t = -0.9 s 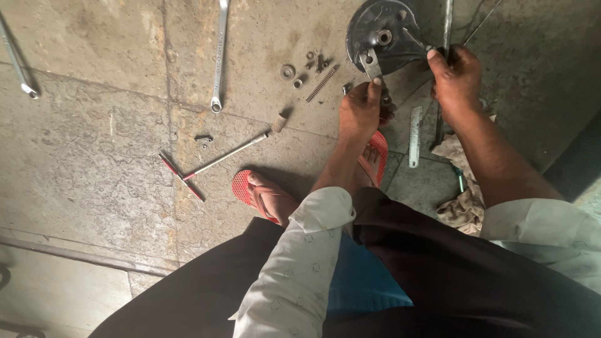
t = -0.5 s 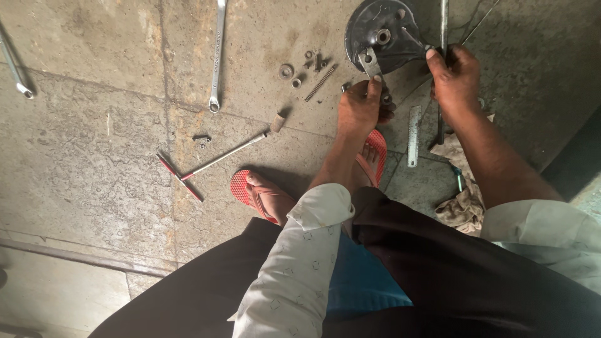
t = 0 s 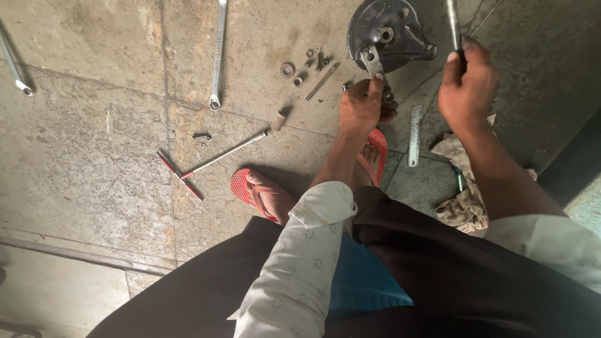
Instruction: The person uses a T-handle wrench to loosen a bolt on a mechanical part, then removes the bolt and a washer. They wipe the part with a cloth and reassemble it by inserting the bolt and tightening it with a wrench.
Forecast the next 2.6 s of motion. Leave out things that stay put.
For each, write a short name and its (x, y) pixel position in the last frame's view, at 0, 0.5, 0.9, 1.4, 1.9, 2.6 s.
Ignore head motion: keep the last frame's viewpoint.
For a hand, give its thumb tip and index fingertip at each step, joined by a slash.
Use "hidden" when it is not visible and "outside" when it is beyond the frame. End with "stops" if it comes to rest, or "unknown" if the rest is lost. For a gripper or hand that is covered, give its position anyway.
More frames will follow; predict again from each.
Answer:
long steel axle bolt: (458, 49) (386, 65) (389, 62) (390, 68) (392, 66) (396, 61)
right hand: (453, 58)/(454, 45) (415, 83)/(395, 58) (417, 89)/(394, 58) (415, 87)/(396, 57) (417, 94)/(398, 60) (416, 86)/(400, 53)

